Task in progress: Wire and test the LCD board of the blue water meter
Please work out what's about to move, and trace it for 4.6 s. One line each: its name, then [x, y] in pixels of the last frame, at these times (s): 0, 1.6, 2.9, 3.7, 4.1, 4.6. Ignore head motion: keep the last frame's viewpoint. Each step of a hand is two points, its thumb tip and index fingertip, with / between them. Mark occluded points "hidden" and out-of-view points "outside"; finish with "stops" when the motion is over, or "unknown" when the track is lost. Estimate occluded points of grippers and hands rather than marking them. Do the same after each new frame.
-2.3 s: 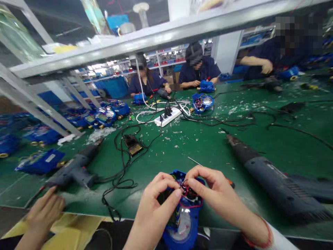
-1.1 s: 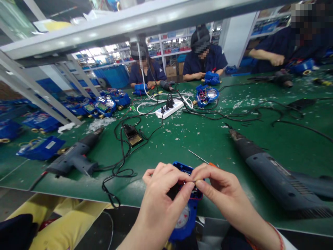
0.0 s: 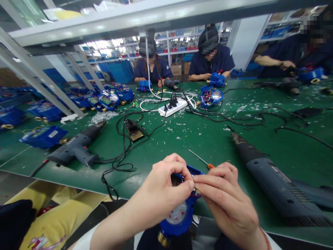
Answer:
blue water meter with LCD board and wires: [180, 203] [191, 190] [179, 200] stops
right hand: [204, 188]/[194, 190] [208, 165]/[204, 175] [198, 177]/[196, 183] stops

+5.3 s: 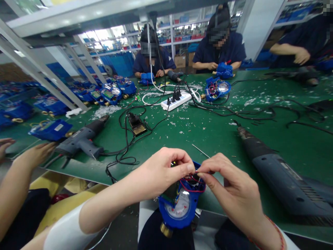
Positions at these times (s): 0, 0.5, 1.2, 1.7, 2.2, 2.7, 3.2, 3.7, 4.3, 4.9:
blue water meter with LCD board and wires: [181, 196] [183, 196] [185, 195] [178, 185] [175, 188] [172, 189] [172, 189] stops
left hand: [195, 168]/[193, 177] [189, 171]/[196, 178] [188, 172]/[190, 178] [191, 197]/[188, 195] [183, 203]/[187, 198] [175, 204]/[185, 206] [171, 197]/[177, 203] [175, 192]/[178, 203] [177, 193]/[181, 201] [178, 194]/[184, 202]
right hand: [201, 172]/[201, 177] [198, 168]/[200, 177] [201, 170]/[195, 176] [187, 188]/[194, 193] [181, 199]/[187, 209] [182, 188]/[172, 196] [181, 188]/[179, 198] [180, 189]/[184, 196] [181, 189]/[185, 196] [184, 185]/[185, 190]

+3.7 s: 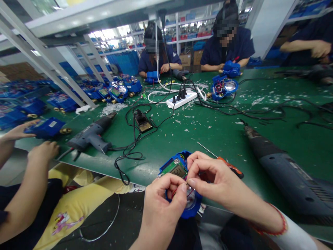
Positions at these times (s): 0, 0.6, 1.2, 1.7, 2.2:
left hand: [182, 185]/[185, 195] [184, 185]/[188, 193] [186, 186]/[192, 194] [186, 185]/[195, 188] [185, 187]/[196, 190]
right hand: [188, 182]/[192, 188] [189, 182]/[193, 188] [192, 178]/[193, 183] [200, 185]/[195, 184] [204, 187]/[196, 187]

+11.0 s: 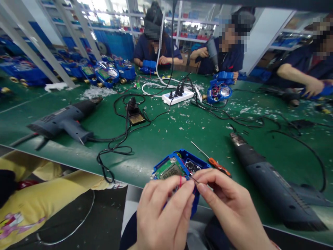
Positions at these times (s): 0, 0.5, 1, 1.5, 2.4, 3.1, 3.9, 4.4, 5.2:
blue water meter with LCD board and wires: [181, 179] [190, 180] [190, 181] [190, 179] [192, 180] [191, 181] [192, 182] [192, 182] [195, 181]
left hand: [183, 194]/[191, 184] [190, 182]/[197, 186] [185, 181]/[192, 184] [186, 183]/[194, 184] [184, 180]/[193, 184] [184, 182]/[193, 186] [186, 177]/[193, 182] [184, 179]/[192, 183] [189, 178]/[197, 181]
right hand: [198, 183]/[197, 192] [217, 169]/[216, 180] [204, 181]/[202, 188] [206, 177]/[205, 187] [225, 163]/[219, 178] [210, 174]/[210, 185] [205, 175]/[203, 179] [202, 176]/[204, 186] [218, 165]/[211, 175]

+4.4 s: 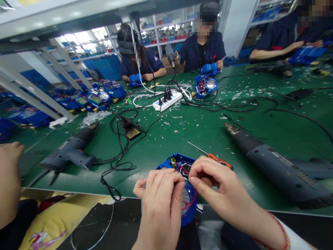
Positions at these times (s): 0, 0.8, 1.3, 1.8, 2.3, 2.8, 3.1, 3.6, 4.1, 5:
left hand: [176, 184]/[182, 186] [180, 182]/[187, 183] [180, 181]/[184, 184] [182, 180]/[186, 183] [180, 182]/[186, 185] [181, 183]/[187, 187] [183, 183]/[188, 189] [183, 183]/[188, 191] [185, 182]/[183, 188] [179, 178]/[178, 187]
right hand: [190, 178]/[194, 187] [196, 165]/[196, 175] [193, 175]/[187, 181] [193, 175]/[196, 186] [204, 154]/[203, 168] [194, 176]/[195, 187] [194, 180]/[195, 190] [196, 181]/[196, 186] [191, 181]/[189, 191] [195, 182]/[196, 191]

